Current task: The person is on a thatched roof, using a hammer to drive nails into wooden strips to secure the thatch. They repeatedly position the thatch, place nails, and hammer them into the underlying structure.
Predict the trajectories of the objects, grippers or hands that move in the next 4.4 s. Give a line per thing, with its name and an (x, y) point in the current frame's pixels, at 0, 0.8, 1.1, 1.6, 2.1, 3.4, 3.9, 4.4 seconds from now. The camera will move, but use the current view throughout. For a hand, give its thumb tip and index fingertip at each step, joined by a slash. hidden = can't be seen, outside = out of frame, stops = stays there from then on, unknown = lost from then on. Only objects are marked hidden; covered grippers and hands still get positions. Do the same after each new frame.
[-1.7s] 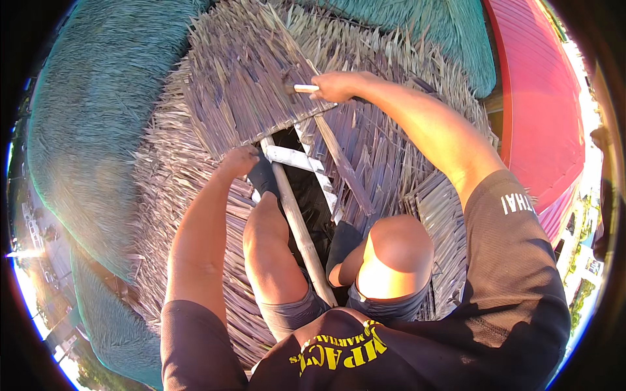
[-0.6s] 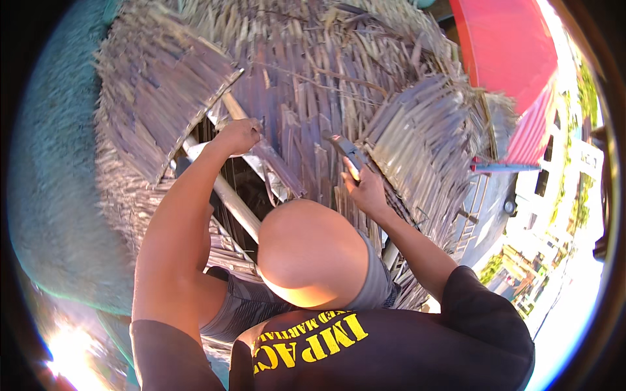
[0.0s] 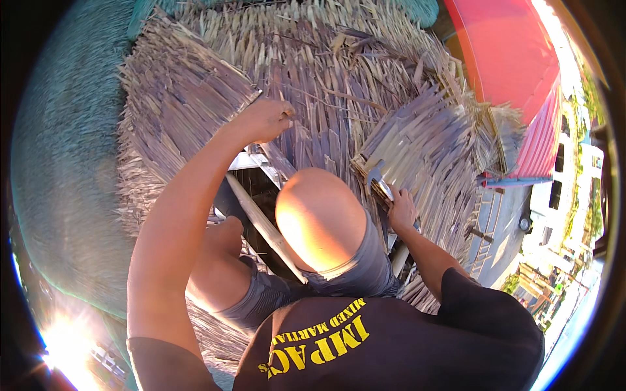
claw hammer with black grip: (384, 190) (45, 170) (80, 243) (108, 247) (173, 111) (250, 115) (240, 104) (253, 131)
thatch panel with diagonal leaf: (423, 156) (70, 185) (72, 276) (102, 273) (127, 165) (204, 129) (194, 119) (202, 125)
left hand: (288, 125)/(290, 113) (186, 302)/(189, 301) (300, 358)/(299, 348) (291, 338)/(282, 335) (145, 265)/(150, 267) (239, 144)/(242, 144) (208, 132)/(207, 134) (226, 141)/(227, 142)
right hand: (390, 203)/(392, 186) (62, 189)/(59, 175) (75, 265)/(69, 244) (106, 269)/(92, 246) (155, 116)/(174, 98) (246, 121)/(255, 119) (235, 112)/(246, 111) (253, 137)/(261, 135)

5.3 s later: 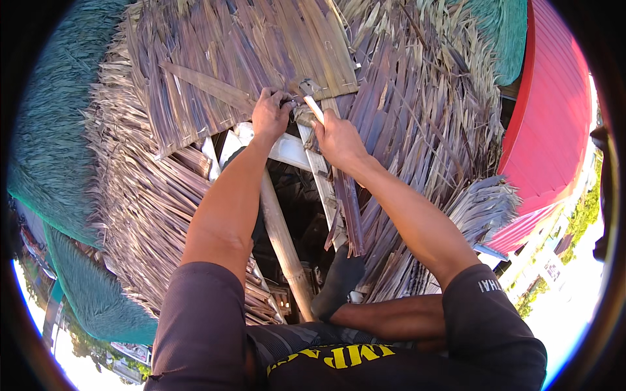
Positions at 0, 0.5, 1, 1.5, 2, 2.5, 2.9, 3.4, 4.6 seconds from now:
claw hammer with black grip: (316, 110) (305, 106) (294, 104) (249, 114) (263, 118) (255, 138) (235, 133) (219, 134) (214, 122)
thatch panel with diagonal leaf: (240, 64) (240, 64) (238, 66) (238, 66) (231, 65) (228, 66) (226, 71) (226, 74) (196, 79)
left hand: (291, 104)/(288, 98) (275, 103)/(275, 87) (280, 126)/(278, 119) (213, 128)/(213, 126) (204, 111)/(198, 106) (163, 139)/(160, 140) (162, 157)/(157, 159) (207, 139)/(204, 132) (196, 229)/(175, 209)
right hand: (315, 123)/(328, 123) (306, 119)/(317, 116) (280, 108)/(285, 120) (232, 118)/(244, 128) (262, 139)/(277, 134) (257, 150)/(270, 140) (249, 148)/(259, 142) (236, 152)/(245, 145) (233, 133)/(242, 124)

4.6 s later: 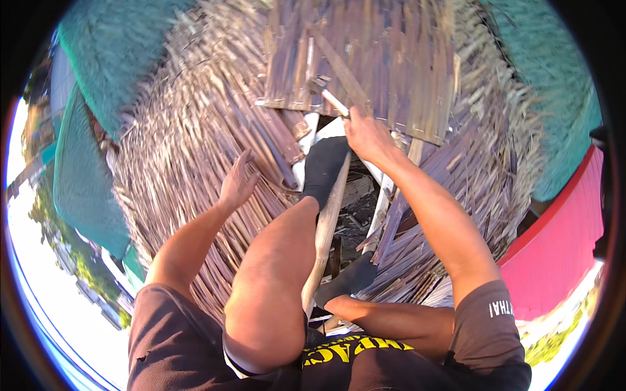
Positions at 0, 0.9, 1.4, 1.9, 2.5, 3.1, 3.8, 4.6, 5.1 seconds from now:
claw hammer with black grip: (337, 104) (205, 230) (215, 218) (198, 242) (229, 335) (210, 344) (207, 347) (216, 382) outside
small metal nails: hidden hidden hidden hidden hidden hidden hidden (216, 386) outside
right hand: (349, 122)/(357, 119) (219, 226)/(222, 220) (230, 218)/(231, 208) (216, 250)/(219, 238) (255, 349)/(257, 340) (223, 353)/(224, 343) (221, 356)/(221, 345) (223, 384)/(217, 383) outside

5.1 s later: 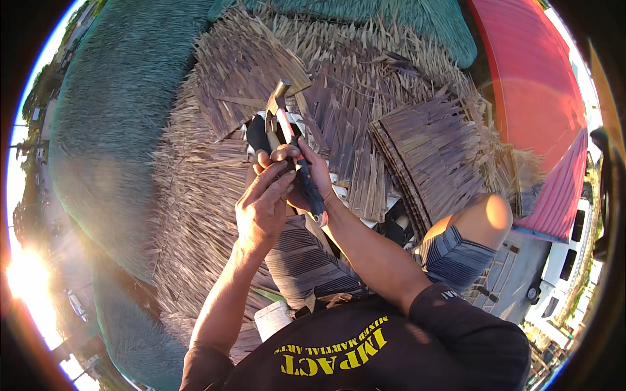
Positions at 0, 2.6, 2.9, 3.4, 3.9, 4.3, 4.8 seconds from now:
claw hammer with black grip: (292, 145) (324, 104) (311, 99) (298, 105) (299, 105) (299, 101) (293, 99)
stitched palm thatch panel: (435, 156) (248, 80) (259, 95) (263, 98) stops
left hand: (286, 185)/(291, 172) (232, 105)/(231, 106) (245, 127)/(244, 127) (242, 127)/(240, 128) (246, 130)/(245, 131) (286, 105)/(283, 103) (286, 105)/(284, 105)
right hand: (302, 137)/(296, 156) (317, 92)/(318, 100) (307, 99)/(310, 105) (298, 110)/(305, 111) (300, 111)/(306, 112) (300, 105)/(306, 106) (296, 106)/(303, 109)

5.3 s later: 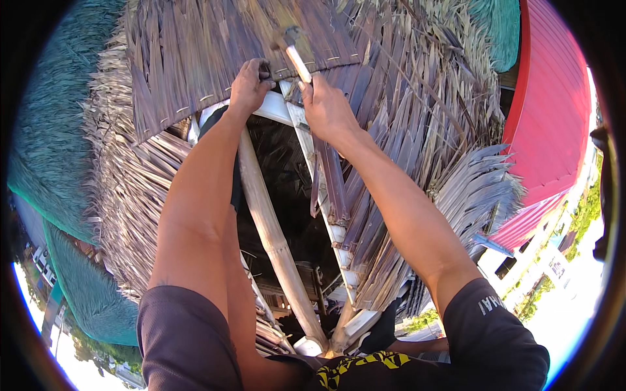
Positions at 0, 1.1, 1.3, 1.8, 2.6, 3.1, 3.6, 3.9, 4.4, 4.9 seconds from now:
claw hammer with black grip: (300, 66) (310, 102) (313, 102) (284, 95) (284, 80) (273, 94) (255, 104) (259, 115) (227, 110) (212, 113)
stitched palm thatch panel: (235, 49) (228, 55) (228, 55) (232, 57) (233, 59) (219, 60) (219, 60) (219, 60) (222, 56) (222, 57)
small metal nails: hidden (294, 111) (295, 116) hidden hidden (258, 109) hidden hidden hidden hidden
left hand: (271, 85)/(266, 63) (281, 115)/(281, 108) (288, 115)/(283, 113) (245, 84)/(243, 74) (232, 82)/(235, 68) (249, 117)/(242, 105) (213, 124)/(205, 115) (158, 151)/(152, 146) (153, 118)/(150, 119) (190, 111)/(188, 108)
right hand: (304, 90)/(318, 91) (320, 78)/(302, 88) (321, 84)/(302, 95) (284, 116)/(297, 121) (270, 91)/(283, 97) (276, 72)/(261, 88) (255, 78)/(247, 92) (249, 102)/(252, 119) (232, 125)/(245, 122) (224, 131)/(236, 122)

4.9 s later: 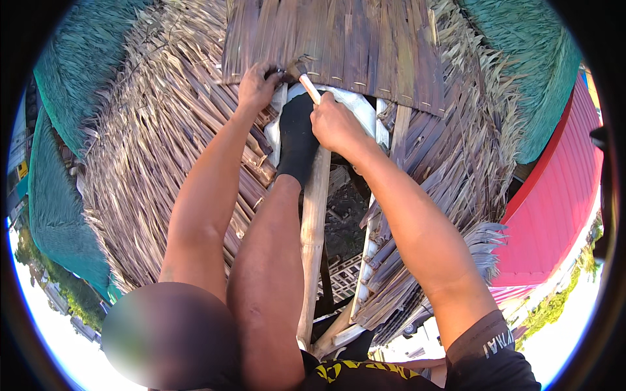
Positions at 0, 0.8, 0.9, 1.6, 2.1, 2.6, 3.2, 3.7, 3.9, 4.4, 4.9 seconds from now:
claw hammer with black grip: (311, 90) (302, 73) (307, 59) (294, 39) (444, 208) (434, 325) (423, 315) (423, 274) (426, 281) (549, 355) (512, 216)
stitched palm thatch panel: (335, 44) (336, 51) (337, 48) (336, 49) (380, 15) (380, 15) (380, 15) (380, 15) (380, 15) (380, 15) hidden
stitched palm thatch panel: (484, 246) (484, 246) (484, 246) (484, 246) (484, 246) (484, 246) (484, 246) (449, 290) (453, 297) (557, 292) (478, 64)
left hand: (280, 74)/(277, 69) (283, 79)/(278, 73) (279, 80)/(276, 73) (266, 79)/(266, 67) (340, 126)/(345, 113) (430, 339)/(437, 334) (413, 338)/(423, 336) (402, 317)/(408, 309) (398, 318)/(403, 308) (443, 351)/(445, 345) (439, 93)/(430, 84)
right hand: (316, 112)/(328, 110) (310, 91)/(321, 92) (313, 85)/(326, 86) (307, 77)/(315, 70) (437, 206)/(428, 214) (453, 314)/(445, 316) (435, 308)/(433, 308) (414, 285)/(418, 281) (419, 292)/(419, 289) (540, 360)/(536, 352) (532, 194)/(518, 202)

